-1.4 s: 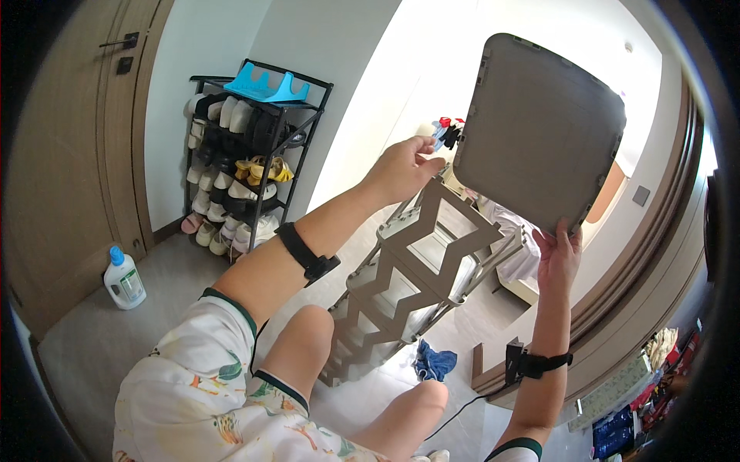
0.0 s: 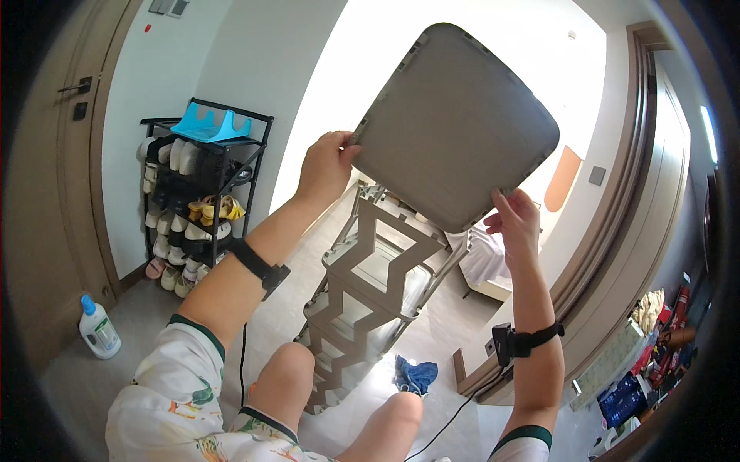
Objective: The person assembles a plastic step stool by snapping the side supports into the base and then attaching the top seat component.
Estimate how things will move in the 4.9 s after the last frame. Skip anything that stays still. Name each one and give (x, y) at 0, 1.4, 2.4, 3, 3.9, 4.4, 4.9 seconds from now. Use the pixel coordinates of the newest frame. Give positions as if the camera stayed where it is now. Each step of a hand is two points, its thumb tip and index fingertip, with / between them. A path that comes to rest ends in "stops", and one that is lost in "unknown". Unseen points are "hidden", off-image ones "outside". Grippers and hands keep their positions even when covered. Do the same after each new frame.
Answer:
grey square plastic top panel: (458, 125) (458, 133) (457, 151) (462, 145) (386, 121) (409, 122) (443, 134)
left hand: (356, 146)/(353, 136) (367, 158)/(366, 145) (374, 197)/(371, 196) (388, 147)/(357, 104) (326, 141)/(330, 153) (340, 152)/(325, 152) (349, 154)/(335, 141)
right hand: (496, 192)/(495, 197) (509, 174)/(511, 176) (501, 193)/(500, 199) (506, 187)/(506, 187) (456, 184)/(461, 182) (489, 169)/(491, 163) (512, 178)/(513, 175)

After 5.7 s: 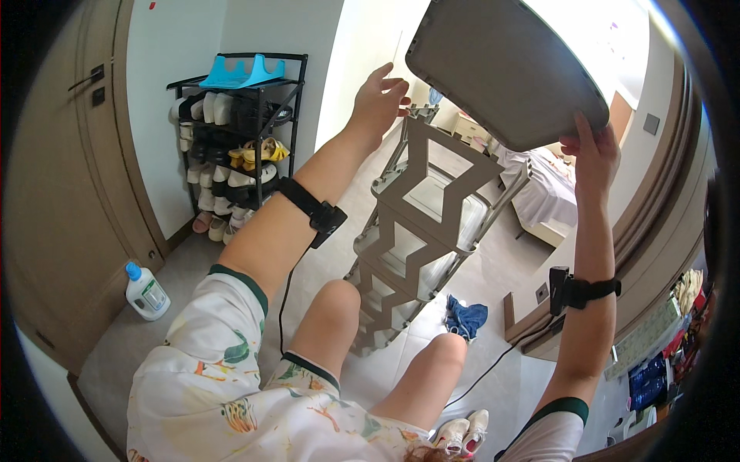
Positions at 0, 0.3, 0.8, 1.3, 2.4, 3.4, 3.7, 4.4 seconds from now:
grey square plastic top panel: (504, 67) (503, 71) (488, 70) (483, 71) (487, 103) (469, 129) (474, 133) (496, 110)
left hand: (409, 83)/(390, 68) (411, 86)/(391, 67) (405, 69)/(372, 51) (417, 72)/(416, 74) (432, 88)/(436, 90) (422, 82)/(436, 90) (431, 88)/(441, 93) (478, 170)/(475, 163)
right hand: (580, 115)/(580, 111) (577, 120)/(577, 117) (570, 123)/(570, 116) (542, 131)/(542, 130) (569, 142)/(550, 127) (529, 164)/(536, 134) (519, 182)/(511, 148) (550, 141)/(550, 130)

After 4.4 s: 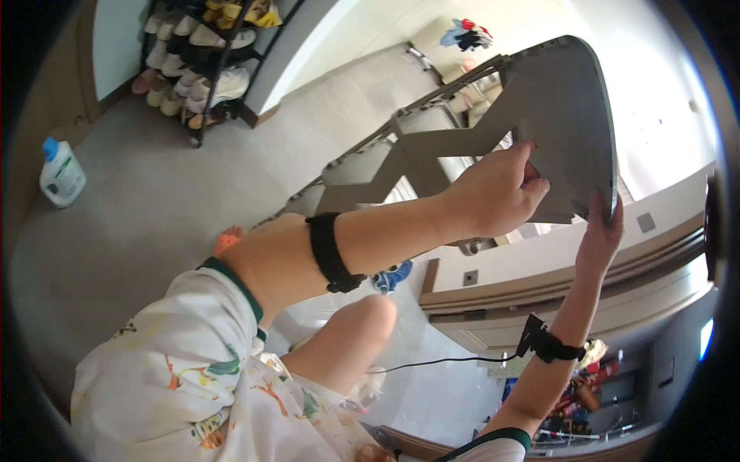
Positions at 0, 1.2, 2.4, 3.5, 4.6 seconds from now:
grey square plastic top panel: (563, 125) (587, 257) (416, 339) (382, 401) (383, 404)
left hand: (538, 186)/(531, 171) (473, 321)/(494, 288) (374, 336)/(376, 336) (379, 370)/(388, 371) (374, 371)/(378, 371)
right hand: (593, 196)/(597, 185) (564, 346)/(571, 332) (418, 390)/(416, 384) (413, 395)/(413, 385) (416, 368)/(415, 358)

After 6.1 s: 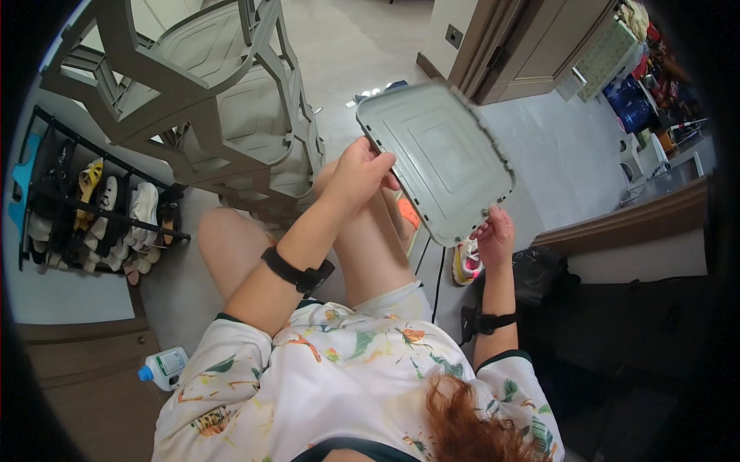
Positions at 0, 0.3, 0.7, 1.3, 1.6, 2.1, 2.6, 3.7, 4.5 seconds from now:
grey square plastic top panel: (437, 159) (440, 158) (449, 168) (449, 154) (462, 141) outside hidden hidden hidden
left hand: (395, 156)/(394, 150) (390, 157)/(391, 153) (435, 197)/(415, 168) (451, 206)/(427, 146) (407, 174)/(405, 118) unknown
right hand: (490, 208)/(486, 213) (484, 214)/(481, 225) (497, 218)/(491, 222) (519, 218)/(501, 221) (543, 222)/(576, 198) (621, 86)/(636, 44) unknown

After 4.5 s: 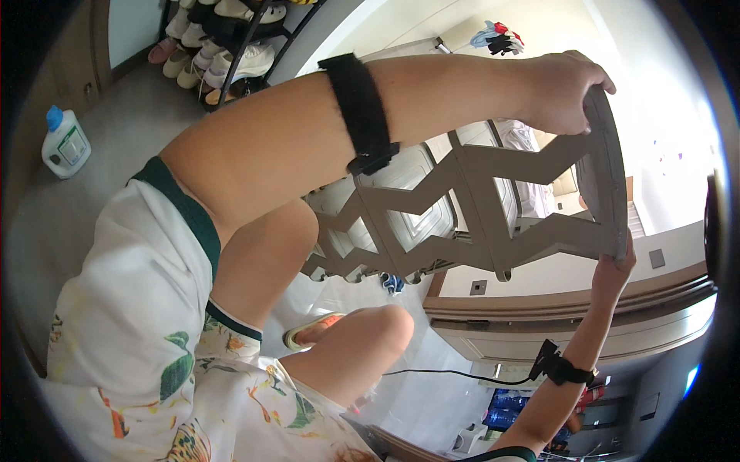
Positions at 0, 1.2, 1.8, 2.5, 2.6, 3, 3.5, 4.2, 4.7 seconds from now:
grey square plastic top panel: (604, 167) (609, 187) (615, 176) (608, 185) (608, 186) (608, 175) (607, 170) (616, 162) (617, 161)
left hand: (583, 133)/(604, 93) (580, 121)/(599, 104) (582, 117)/(605, 94) (584, 120)/(604, 98) (581, 119)/(601, 97) (579, 138)/(602, 104) (593, 134)/(599, 97) (582, 129)/(570, 135) (599, 132)/(595, 127)
right hand: (605, 236)/(608, 223) (607, 254)/(616, 237) (615, 262)/(629, 236) (600, 256)/(623, 232) (599, 254)/(623, 231) (605, 250)/(617, 233) (626, 156)/(622, 127) (637, 167)/(634, 139) unknown

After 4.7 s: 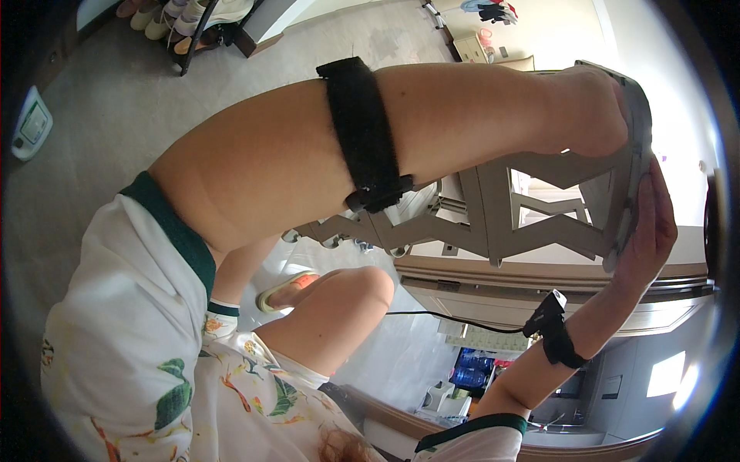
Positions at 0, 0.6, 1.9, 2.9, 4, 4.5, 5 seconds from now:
grey square plastic top panel: (625, 169) (626, 168) (615, 180) (613, 199) (591, 149) (590, 154) (595, 166)
left hand: (617, 139)/(612, 131) (607, 140)/(613, 145) (621, 139)/(634, 103) (619, 177)/(613, 164) (606, 193)/(595, 189) (614, 197)/(601, 197) (612, 202)/(597, 204)

